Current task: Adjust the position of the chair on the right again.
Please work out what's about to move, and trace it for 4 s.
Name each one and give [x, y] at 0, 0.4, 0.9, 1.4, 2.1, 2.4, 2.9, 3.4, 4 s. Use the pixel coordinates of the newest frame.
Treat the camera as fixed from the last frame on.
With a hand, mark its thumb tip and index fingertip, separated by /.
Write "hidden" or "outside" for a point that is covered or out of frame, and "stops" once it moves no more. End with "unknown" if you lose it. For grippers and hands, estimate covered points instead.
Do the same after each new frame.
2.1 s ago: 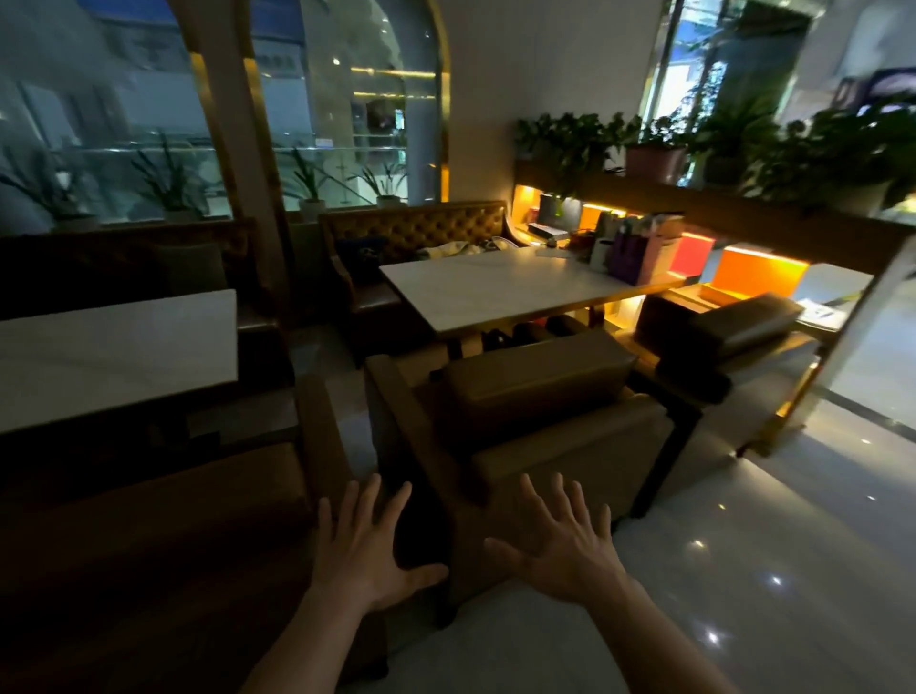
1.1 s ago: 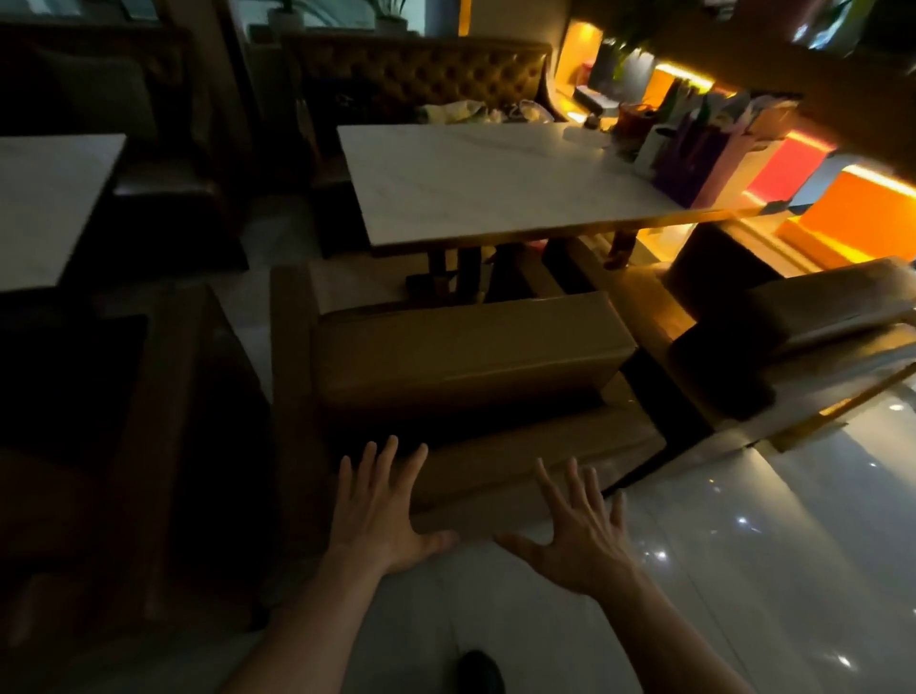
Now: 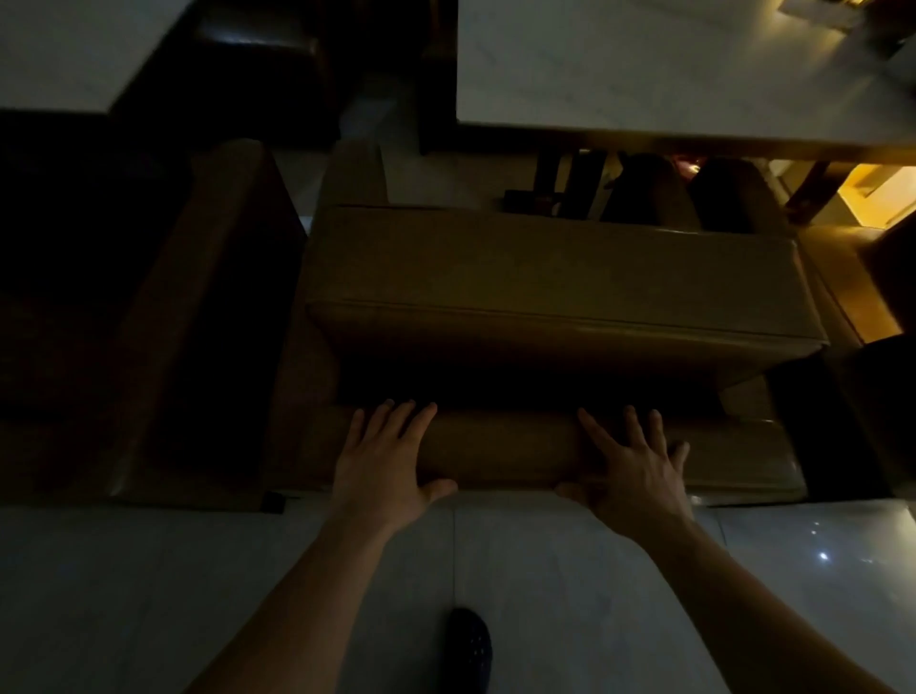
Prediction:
brown leather armchair: [552, 315] [548, 346] [533, 384] [531, 348] [522, 304] [528, 318] [531, 326] [491, 344] [447, 320]
left hand: [460, 476]/[432, 395] [421, 543]/[393, 454] [360, 605]/[341, 504] [371, 533]/[348, 446] [381, 474]/[356, 397] [379, 493]/[355, 413] [379, 489]/[357, 408] [378, 490]/[353, 407] [492, 509]/[440, 412]
right hand: [554, 482]/[587, 401] [524, 548]/[560, 458] [472, 616]/[521, 511] [480, 544]/[517, 456] [479, 484]/[514, 405] [482, 500]/[516, 417] [479, 497]/[513, 414] [484, 505]/[515, 417] [572, 486]/[617, 403]

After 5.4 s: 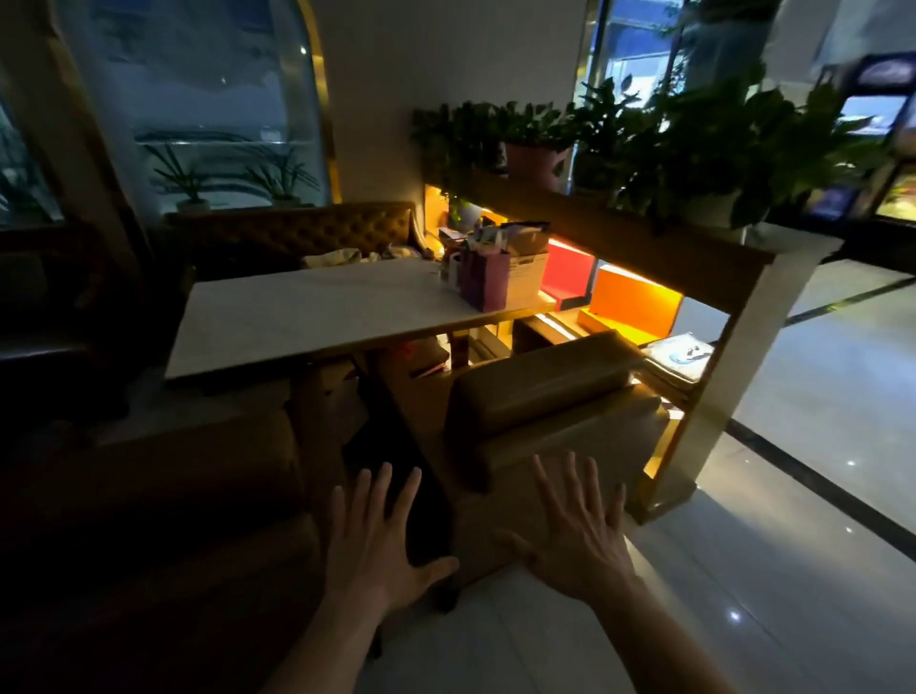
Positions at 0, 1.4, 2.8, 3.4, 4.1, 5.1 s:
brown leather armchair: [544, 408] [544, 408] [541, 424] [547, 454] [524, 414] [515, 412]
left hand: [460, 558]/[413, 463] [579, 433]/[546, 408] [559, 464]/[528, 450] [563, 509]/[531, 489] [529, 465]/[502, 446] [520, 461]/[495, 441]
right hand: [500, 529]/[540, 451] [603, 427]/[602, 395] [593, 454]/[589, 433] [600, 492]/[596, 474] [564, 452]/[562, 431] [559, 447]/[555, 425]

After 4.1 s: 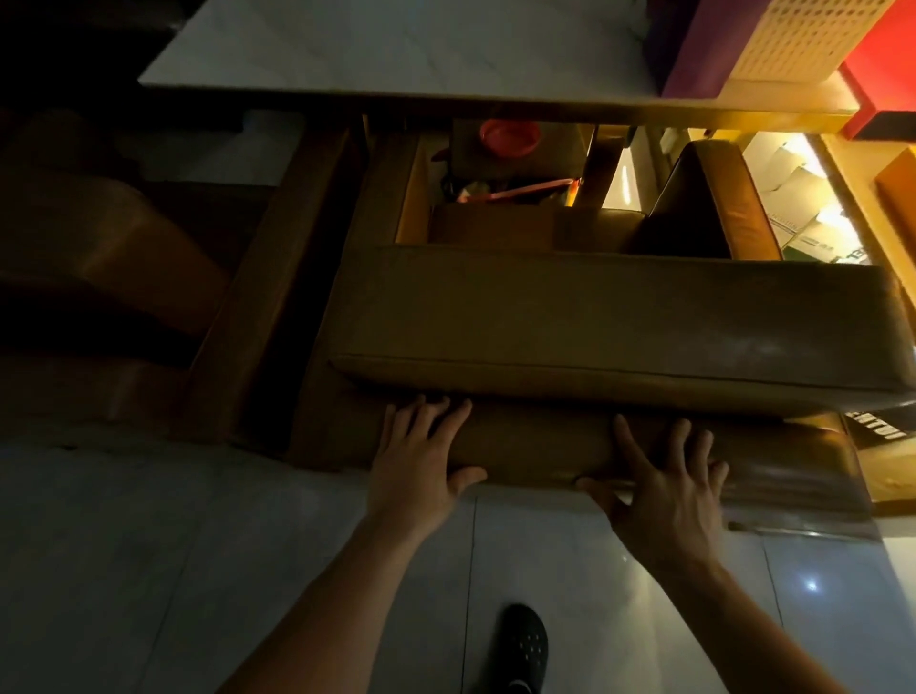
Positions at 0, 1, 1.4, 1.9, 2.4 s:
brown leather armchair: [608, 326] [589, 310] [585, 290] [593, 292] [598, 301]
left hand: [487, 465]/[465, 400] [482, 445]/[461, 382] [483, 427]/[464, 366] stops
right hand: [586, 473]/[624, 420] [580, 458]/[614, 401] [580, 434]/[614, 389] [582, 435]/[615, 400] [581, 441]/[611, 414]

